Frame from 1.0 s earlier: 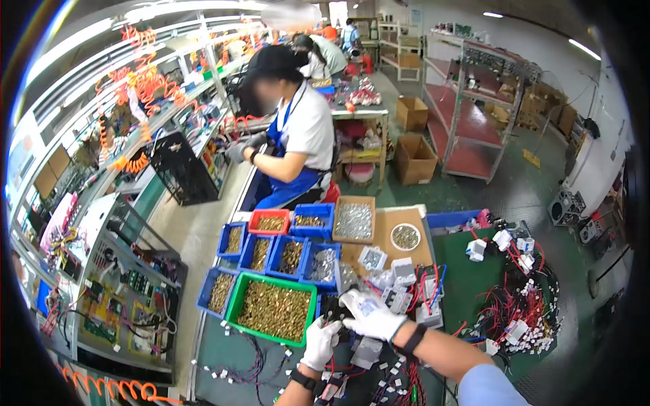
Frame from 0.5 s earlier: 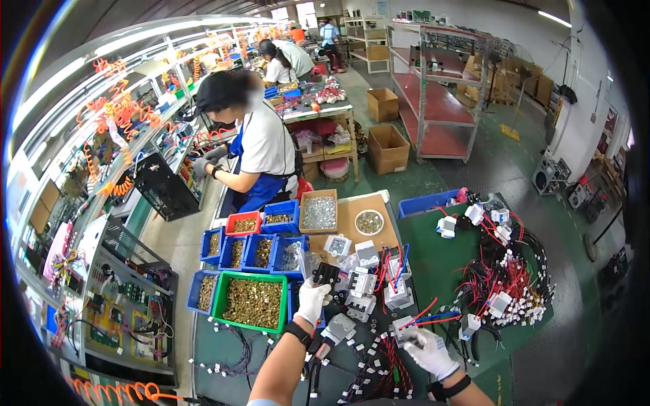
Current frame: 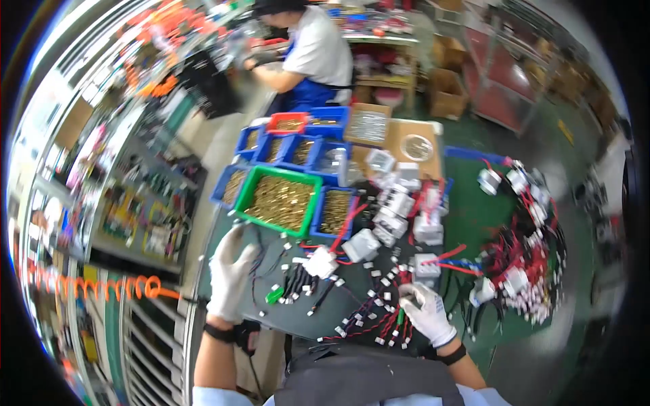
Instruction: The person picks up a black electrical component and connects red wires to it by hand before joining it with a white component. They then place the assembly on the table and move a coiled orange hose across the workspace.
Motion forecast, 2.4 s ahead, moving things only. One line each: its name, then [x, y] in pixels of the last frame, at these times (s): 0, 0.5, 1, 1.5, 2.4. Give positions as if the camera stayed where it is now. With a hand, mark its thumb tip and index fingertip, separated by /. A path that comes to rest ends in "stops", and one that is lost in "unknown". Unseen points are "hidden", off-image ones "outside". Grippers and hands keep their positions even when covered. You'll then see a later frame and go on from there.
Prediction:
orange coiled air hose: [91, 287] [91, 287] [91, 287] [54, 309] [69, 272]
open metal machine chassis with circuit boards: [137, 203] [137, 203] [137, 203] [137, 203] [121, 215]
flat beige pallet board: [193, 223] [193, 223] [193, 223] [193, 223] [173, 262]
left hand: [252, 251]/[241, 231] outside/[184, 405] [147, 405]/[144, 401] [86, 372]/[85, 370] [54, 278]/[49, 271]
right hand: [402, 302]/[402, 293] [281, 317]/[276, 311] [124, 338]/[108, 319] [99, 323]/[98, 315] [104, 311]/[104, 304]

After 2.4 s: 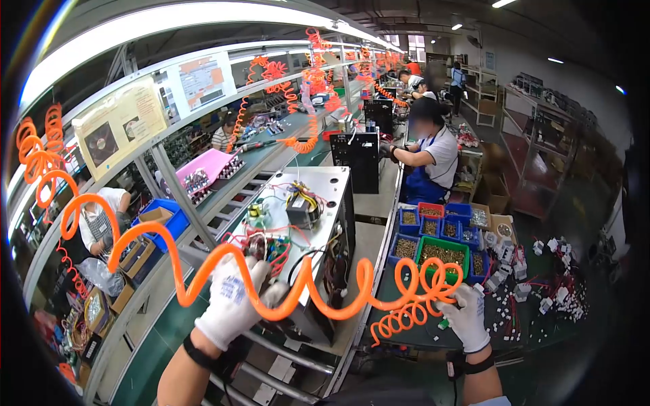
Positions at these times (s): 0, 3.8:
orange coiled air hose: [295, 289] [297, 342]
open metal machine chassis with circuit boards: [300, 249] outside
flat beige pallet board: [350, 304] outside
right hand: [439, 306]/[443, 298] [473, 404]/outside

